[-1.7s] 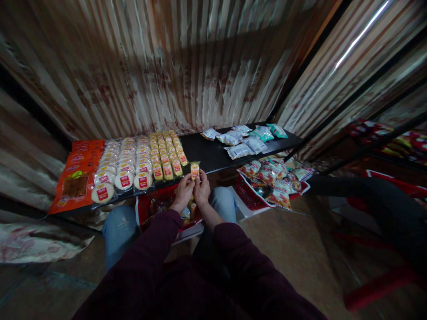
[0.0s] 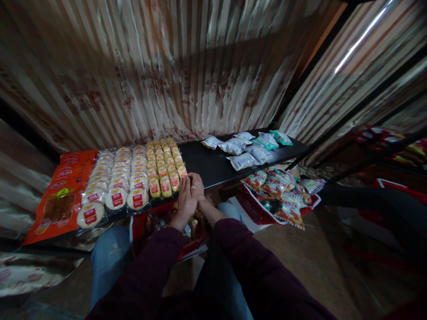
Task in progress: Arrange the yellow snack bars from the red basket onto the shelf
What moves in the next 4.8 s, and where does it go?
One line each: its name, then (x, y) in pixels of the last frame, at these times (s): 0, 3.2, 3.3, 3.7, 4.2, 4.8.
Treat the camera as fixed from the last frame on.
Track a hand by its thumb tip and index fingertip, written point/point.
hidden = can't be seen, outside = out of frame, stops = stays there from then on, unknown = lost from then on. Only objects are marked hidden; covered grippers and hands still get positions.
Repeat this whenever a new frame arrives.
right hand: (186, 178)/(187, 173) (173, 225)/(172, 220) (173, 225)/(172, 219) (177, 226)/(179, 223) (179, 225)/(181, 225) (177, 229)/(179, 225)

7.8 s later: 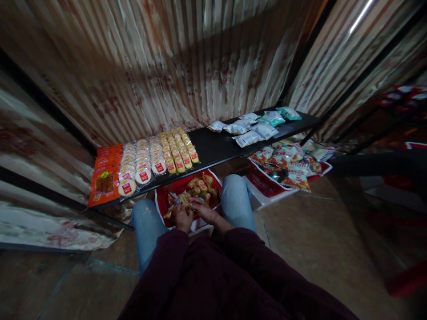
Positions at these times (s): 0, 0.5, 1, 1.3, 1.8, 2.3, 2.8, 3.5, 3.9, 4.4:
yellow snack bar: (185, 201) (191, 196) (189, 198) (188, 198) (189, 197) (190, 198) (192, 193) (208, 172) (213, 157) (212, 145)
left hand: (189, 210)/(189, 206) (191, 210)/(192, 201) (187, 206)/(187, 197) (188, 204)/(184, 195) (187, 205)/(187, 200) (189, 208)/(188, 199) (190, 205)/(190, 197) (203, 181)/(204, 174) (210, 167)/(211, 159) (213, 151)/(212, 148)
right hand: (190, 206)/(188, 201) (191, 201)/(191, 201) (190, 203)/(191, 202) (191, 204)/(191, 199) (190, 203)/(190, 200) (191, 201)/(190, 197) (195, 194)/(193, 193) (209, 175)/(210, 171) (214, 159)/(215, 157) (213, 148)/(214, 146)

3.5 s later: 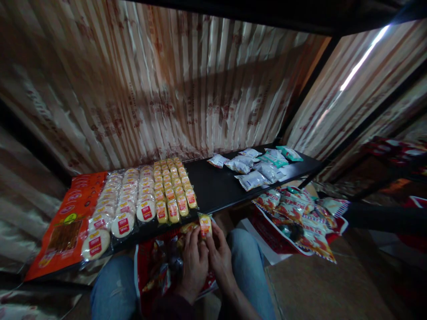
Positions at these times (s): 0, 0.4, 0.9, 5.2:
yellow snack bar: (206, 227) (213, 206) (211, 188) (183, 161)
left hand: (200, 242)/(201, 228) (210, 221)/(210, 208) (213, 196)/(211, 190) (220, 203)/(215, 194)
right hand: (208, 233)/(208, 224) (215, 210)/(215, 205) (213, 193)/(213, 188) (211, 197)/(207, 193)

